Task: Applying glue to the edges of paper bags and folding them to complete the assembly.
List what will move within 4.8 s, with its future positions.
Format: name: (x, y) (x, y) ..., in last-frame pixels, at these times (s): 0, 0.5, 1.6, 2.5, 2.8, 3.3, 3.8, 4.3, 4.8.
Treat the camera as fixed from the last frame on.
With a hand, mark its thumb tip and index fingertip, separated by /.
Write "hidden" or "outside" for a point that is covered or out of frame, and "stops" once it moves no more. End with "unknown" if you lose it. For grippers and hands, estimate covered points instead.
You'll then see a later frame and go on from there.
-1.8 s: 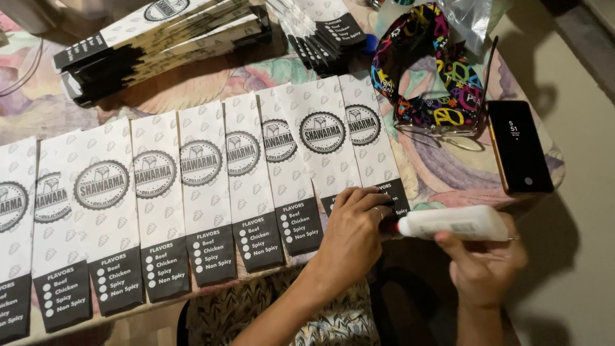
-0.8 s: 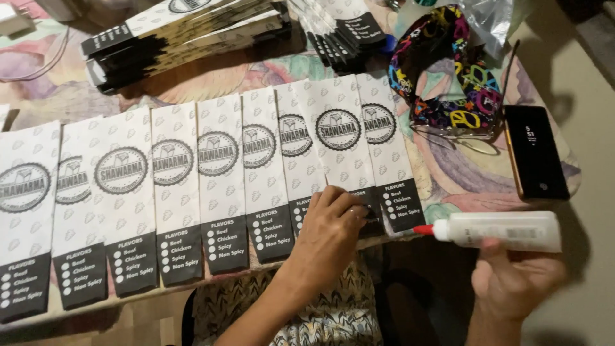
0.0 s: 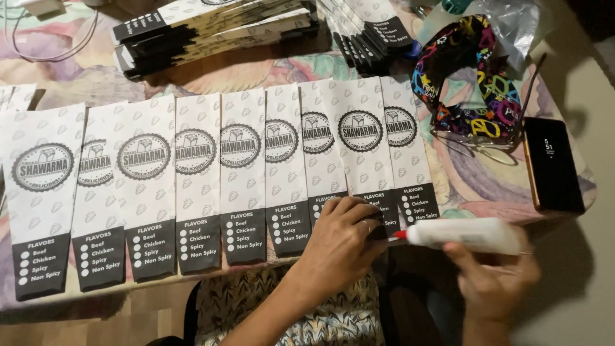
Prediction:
white glue bottle with red tip: (461, 235) (434, 236) (400, 232) (423, 233) (426, 234) (396, 233) (430, 233) (377, 236) (322, 244)
left hand: (387, 247)/(380, 223) (367, 229)/(378, 220) (337, 248)/(332, 230) (338, 250)/(332, 231) (338, 242)/(332, 229) (326, 236)/(328, 229) (315, 241)/(331, 222) (286, 252)/(285, 234) (275, 269)/(280, 231)
right hand: (450, 242)/(490, 224) (426, 245)/(459, 222) (388, 243)/(418, 228) (415, 243)/(452, 219) (418, 243)/(455, 219) (385, 242)/(416, 227) (421, 238)/(458, 219) (370, 246)/(400, 231) (310, 263)/(335, 231)

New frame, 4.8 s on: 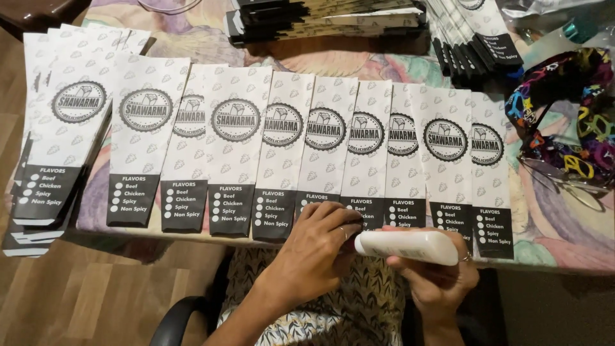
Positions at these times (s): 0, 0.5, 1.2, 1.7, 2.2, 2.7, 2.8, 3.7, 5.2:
white glue bottle with red tip: (406, 246) (445, 254) (461, 252) (385, 241) (372, 235) (374, 240) (357, 237) (374, 233) (331, 233)
left hand: (347, 259)/(359, 223) (358, 245)/(361, 227) (337, 237)/(356, 222) (310, 246)/(311, 221) (301, 252)/(307, 221) (305, 239)/(310, 221) (297, 236)/(309, 220) (269, 231)/(266, 222) (253, 241)/(263, 223)
right hand: (391, 262)/(421, 237) (434, 264)/(487, 259) (455, 258)/(508, 246) (373, 254)/(402, 232) (362, 252)/(393, 228) (363, 255)/(395, 232) (345, 254)/(376, 233) (365, 247)/(404, 225) (373, 238)/(354, 225)

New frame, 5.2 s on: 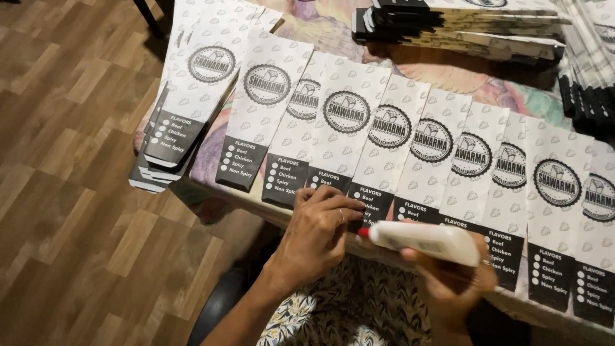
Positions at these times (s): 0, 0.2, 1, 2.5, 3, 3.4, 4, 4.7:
white glue bottle with red tip: (423, 241) (452, 246) (383, 211) (408, 213) (333, 191) (337, 190) (318, 188) (336, 187)
left hand: (347, 228)/(363, 214) (349, 225)/(365, 214) (309, 223)/(324, 198) (297, 193)/(299, 180) (268, 208)/(274, 188) (273, 209)/(275, 188) (262, 200)/(271, 190) (222, 180)/(217, 167)
right hand: (478, 258)/(448, 240) (443, 256)/(485, 247) (365, 226)/(397, 206) (392, 224)/(430, 214) (321, 209)/(345, 188) (323, 203)/(352, 183) (311, 205)/(332, 182) (320, 205)/(356, 184)

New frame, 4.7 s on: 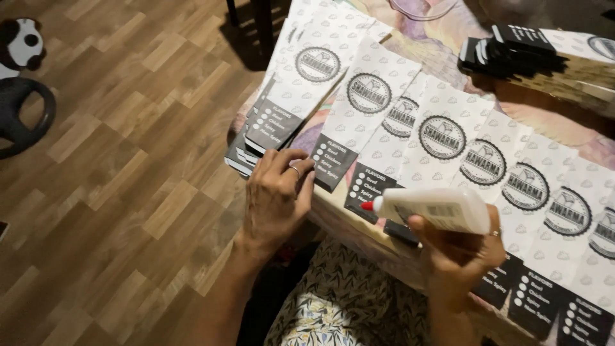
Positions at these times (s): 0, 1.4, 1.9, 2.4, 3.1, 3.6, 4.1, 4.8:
white glue bottle with red tip: (432, 209) (390, 174) (377, 173) (382, 173) outside outside outside outside
left hand: (314, 175)/(314, 162) (312, 185)/(314, 166) (314, 174)/(314, 165) (303, 169)/(314, 166) (428, 214)/(439, 204) outside outside outside
right hand: (414, 222)/(453, 210) (367, 186)/(402, 169) (358, 187)/(392, 167) (362, 184)/(395, 165) outside outside outside outside

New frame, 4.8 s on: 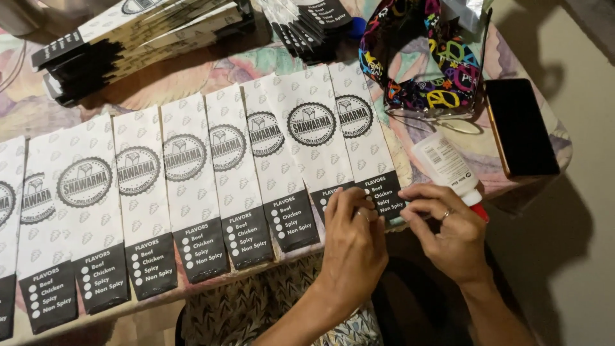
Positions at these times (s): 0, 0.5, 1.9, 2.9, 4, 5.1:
black and white shawarma paper bag: (277, 165) (277, 165) (277, 165) (277, 165) (277, 165) (264, 172)
left hand: (375, 217)/(373, 219) (363, 219)/(367, 211) (337, 248)/(334, 241) (326, 245)/(332, 237) (335, 227)/(327, 211) (270, 261)/(270, 247)
right hand: (405, 207)/(405, 209) (395, 201)/(405, 191) (384, 217)/(378, 205) (360, 230)/(357, 226) (357, 222)/(357, 220) (311, 260)/(298, 241)

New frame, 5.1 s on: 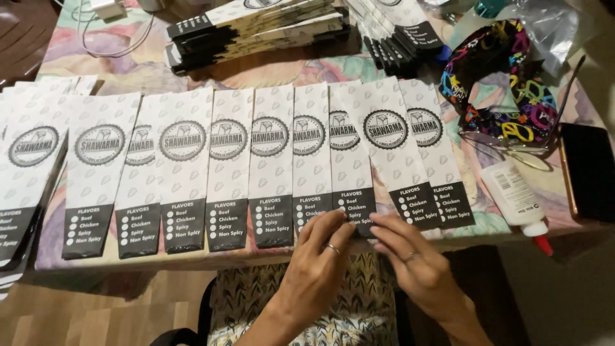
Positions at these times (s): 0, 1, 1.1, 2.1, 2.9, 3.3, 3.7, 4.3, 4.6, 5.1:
left hand: (339, 240)/(350, 224) (355, 234)/(349, 227) (355, 233)/(348, 227) (326, 245)/(351, 222) (297, 248)/(297, 231) (300, 251)/(305, 242) (308, 243)/(307, 239) (309, 244)/(305, 229) (308, 244)/(305, 224) (300, 237)/(302, 226)
right hand: (379, 247)/(374, 226) (377, 230)/(382, 225) (372, 231)/(381, 218) (367, 231)/(377, 216) (342, 246)/(331, 227) (337, 254)/(331, 240) (333, 244)/(331, 237) (325, 239)/(335, 221) (331, 238)/(333, 223) (325, 239)/(334, 221)

